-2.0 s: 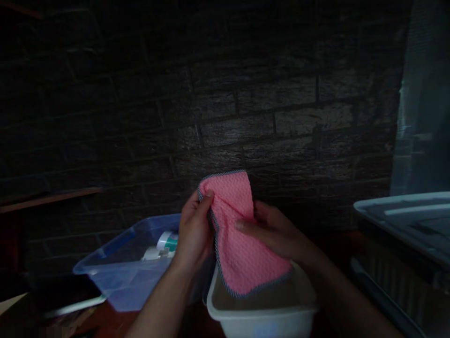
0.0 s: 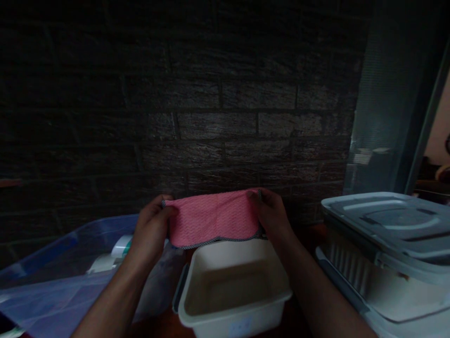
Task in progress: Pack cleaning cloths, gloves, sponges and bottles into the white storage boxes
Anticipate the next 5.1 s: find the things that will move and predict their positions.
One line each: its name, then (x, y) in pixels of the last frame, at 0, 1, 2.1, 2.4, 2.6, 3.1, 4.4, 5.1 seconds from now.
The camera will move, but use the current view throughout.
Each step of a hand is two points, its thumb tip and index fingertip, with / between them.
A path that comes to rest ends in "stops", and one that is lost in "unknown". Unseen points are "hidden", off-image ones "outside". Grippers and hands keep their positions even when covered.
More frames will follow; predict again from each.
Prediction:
pink cleaning cloth with gray trim: (213, 218) (227, 227) (230, 256) (227, 264) (225, 262) (227, 238) (230, 238) (220, 240)
left hand: (178, 211)/(175, 208) (201, 210)/(197, 202) (224, 224)/(222, 239) (215, 218)/(219, 227) (220, 221)/(221, 227) (196, 205)/(205, 212) (186, 203)/(196, 206) (179, 199)/(185, 201)
right hand: (250, 192)/(246, 195) (253, 189)/(250, 203) (241, 195)/(237, 209) (222, 226)/(220, 217) (229, 212)/(233, 227) (262, 188)/(260, 200) (275, 182)/(270, 196) (266, 184)/(266, 203)

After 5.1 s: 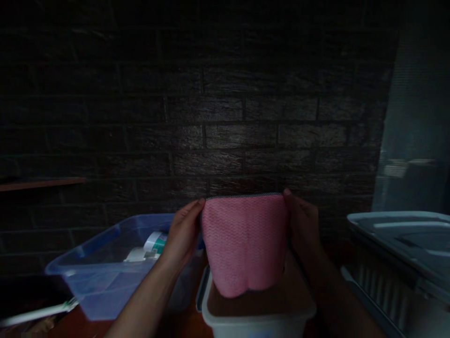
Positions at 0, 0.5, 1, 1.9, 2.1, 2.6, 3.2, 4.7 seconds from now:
pink cleaning cloth with gray trim: (245, 243) (249, 242) (251, 240) (256, 242) (256, 242) (260, 244) (251, 238) (247, 259)
left hand: (209, 202)/(213, 203) (210, 201)/(214, 204) (216, 204)/(219, 210) (221, 208)/(223, 215) (221, 208)/(223, 216) (225, 211)/(226, 216) (215, 205)/(218, 213) (217, 213)/(217, 213)
right hand: (290, 194)/(289, 212) (293, 192)/(293, 213) (297, 192)/(293, 211) (299, 192)/(295, 211) (298, 192)/(295, 210) (302, 192)/(297, 210) (293, 192)/(291, 211) (287, 201)/(288, 212)

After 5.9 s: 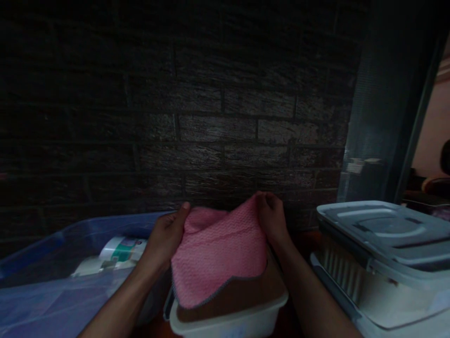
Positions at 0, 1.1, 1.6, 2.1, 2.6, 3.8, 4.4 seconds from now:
pink cleaning cloth with gray trim: (219, 250) (229, 231) (223, 228) (222, 221) stops
left hand: (193, 207)/(195, 222) (190, 207)/(194, 206) (178, 203)/(184, 206) (187, 210)/(188, 203) (180, 202)/(182, 204) (181, 202)/(181, 206) (182, 202)/(182, 207)
right hand: (260, 193)/(256, 202) (269, 193)/(266, 196) (265, 190)/(259, 197) (259, 195)/(255, 187) (265, 188)/(258, 192) stops

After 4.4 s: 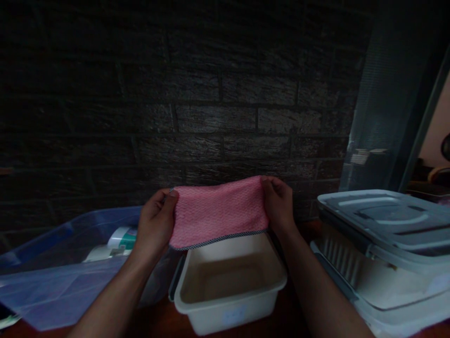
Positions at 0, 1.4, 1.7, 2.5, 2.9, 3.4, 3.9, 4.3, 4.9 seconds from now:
pink cleaning cloth with gray trim: (219, 212) (218, 211) (218, 211) (212, 233) (211, 267) (237, 242) (223, 225) (218, 224) (223, 219)
left hand: (181, 193)/(182, 198) (180, 192)/(181, 196) (180, 193)/(181, 197) (198, 200)/(199, 189) (222, 232)/(234, 225) (207, 214)/(211, 218) (187, 197)/(189, 196) (180, 194)/(182, 197) (182, 195)/(182, 196)
right hand: (265, 178)/(258, 183) (266, 178)/(259, 184) (266, 178)/(258, 183) (264, 183)/(261, 194) (228, 235)/(225, 229) (252, 184)/(258, 196) (255, 184)/(252, 182) (256, 185)/(253, 190) (262, 179)/(258, 180)

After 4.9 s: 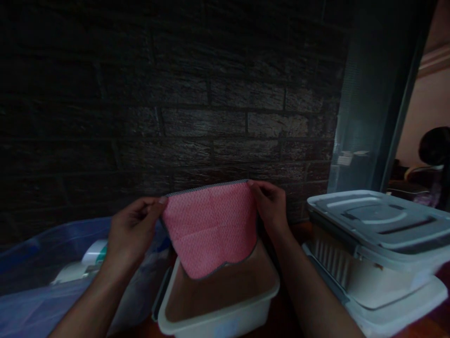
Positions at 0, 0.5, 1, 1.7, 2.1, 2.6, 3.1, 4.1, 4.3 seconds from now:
pink cleaning cloth with gray trim: (212, 226) (218, 226) (221, 234) (222, 262) (205, 271) (213, 273) (214, 238) (216, 227) (216, 228)
left hand: (167, 202)/(168, 203) (170, 203)/(172, 208) (176, 213)/(178, 221) (199, 227)/(192, 284) (207, 231)/(209, 243) (198, 248)/(212, 219) (184, 212)/(188, 221) (168, 203)/(175, 212) (166, 201)/(177, 206)
right hand: (251, 183)/(248, 184) (258, 181)/(257, 181) (256, 181)/(252, 183) (217, 212)/(214, 218) (213, 228)/(204, 233) (214, 249)/(210, 247) (237, 201)/(236, 202) (253, 183)/(254, 183) (254, 183)/(254, 182)

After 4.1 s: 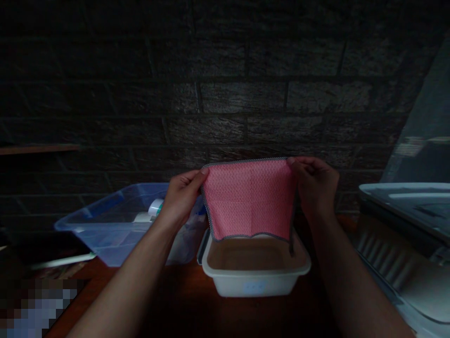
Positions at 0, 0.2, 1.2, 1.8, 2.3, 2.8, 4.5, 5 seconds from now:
pink cleaning cloth with gray trim: (250, 199) (250, 200) (264, 222) (234, 224) (242, 223) (248, 217) (257, 259) (253, 262)
left hand: (209, 172)/(214, 181) (207, 169)/(215, 176) (247, 209)/(251, 203) (233, 188)/(237, 184) (230, 197)/(233, 181) (214, 194)/(218, 197) (238, 261)/(242, 266) unknown
right hand: (291, 160)/(292, 161) (292, 160)/(292, 160) (269, 172)/(267, 173) (255, 191)/(256, 192) (254, 236)/(258, 232) (276, 212)/(278, 219) (268, 249)/(268, 253) (269, 266)/(269, 264)

